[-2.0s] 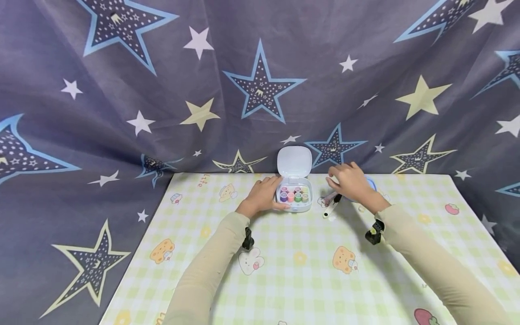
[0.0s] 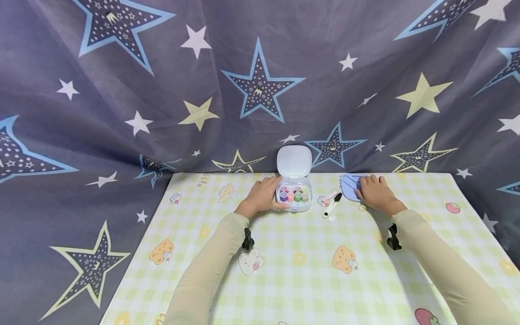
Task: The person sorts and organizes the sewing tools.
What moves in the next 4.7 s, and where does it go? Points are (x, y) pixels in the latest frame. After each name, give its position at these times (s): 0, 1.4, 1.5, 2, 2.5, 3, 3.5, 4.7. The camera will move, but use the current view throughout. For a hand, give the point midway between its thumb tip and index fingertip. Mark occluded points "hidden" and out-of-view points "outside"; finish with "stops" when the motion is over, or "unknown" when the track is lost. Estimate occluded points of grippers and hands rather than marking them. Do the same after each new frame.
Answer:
blue plastic insert tray: (354, 187) (329, 176) (321, 177) (295, 185) (290, 189) stops
right hand: (351, 186) (326, 175) (319, 175) (293, 182) (288, 185) stops

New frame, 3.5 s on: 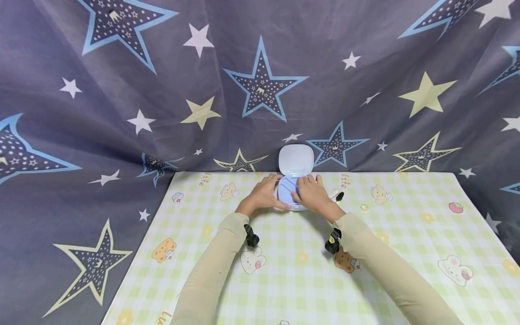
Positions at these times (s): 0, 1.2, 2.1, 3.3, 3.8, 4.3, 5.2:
white thread snips with black cap: (337, 200) (337, 200) (337, 200) (331, 210) (333, 209) (333, 207) (331, 202)
right hand: (290, 187) (290, 188) (309, 181) (326, 204) (325, 204) (326, 204) (327, 199)

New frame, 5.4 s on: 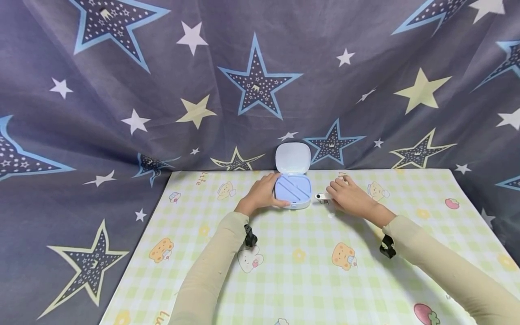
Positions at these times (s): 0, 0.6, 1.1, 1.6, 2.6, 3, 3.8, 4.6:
white thread snips with black cap: (324, 196) (315, 183) (299, 179) (295, 179) (292, 183) stops
right hand: (324, 195) (315, 185) (296, 182) (290, 184) stops

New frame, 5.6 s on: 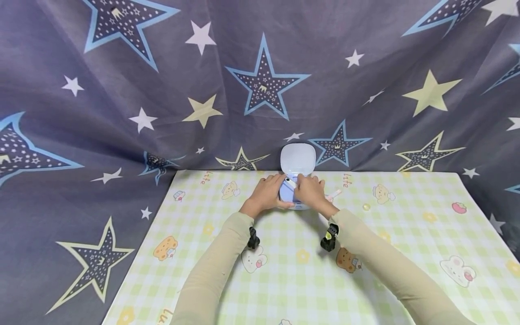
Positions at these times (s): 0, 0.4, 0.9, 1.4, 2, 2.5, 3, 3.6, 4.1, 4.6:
right hand: (292, 188) (291, 188) (292, 188) (292, 189) (292, 189) (298, 181) (316, 178) (325, 184) (330, 191) (328, 193)

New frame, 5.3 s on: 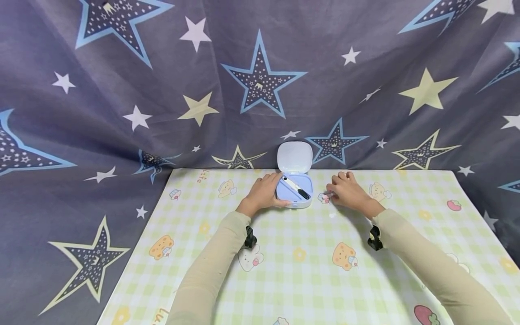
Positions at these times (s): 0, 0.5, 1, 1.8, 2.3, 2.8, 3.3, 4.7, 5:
pink seam ripper: (327, 193) (328, 194) (327, 195) (315, 182) (309, 178) (305, 178) (303, 180) stops
right hand: (325, 194) (325, 195) (326, 195) (313, 182) (305, 178) (300, 179) stops

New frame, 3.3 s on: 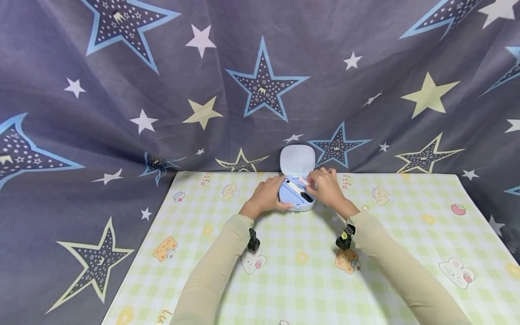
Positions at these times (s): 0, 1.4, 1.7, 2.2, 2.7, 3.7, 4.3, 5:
small silver needle threader: hidden hidden hidden hidden hidden (332, 216) (330, 214) (302, 193)
right hand: (301, 184) (299, 185) (299, 184) (312, 188) (325, 212) (327, 214) (325, 213) (296, 192)

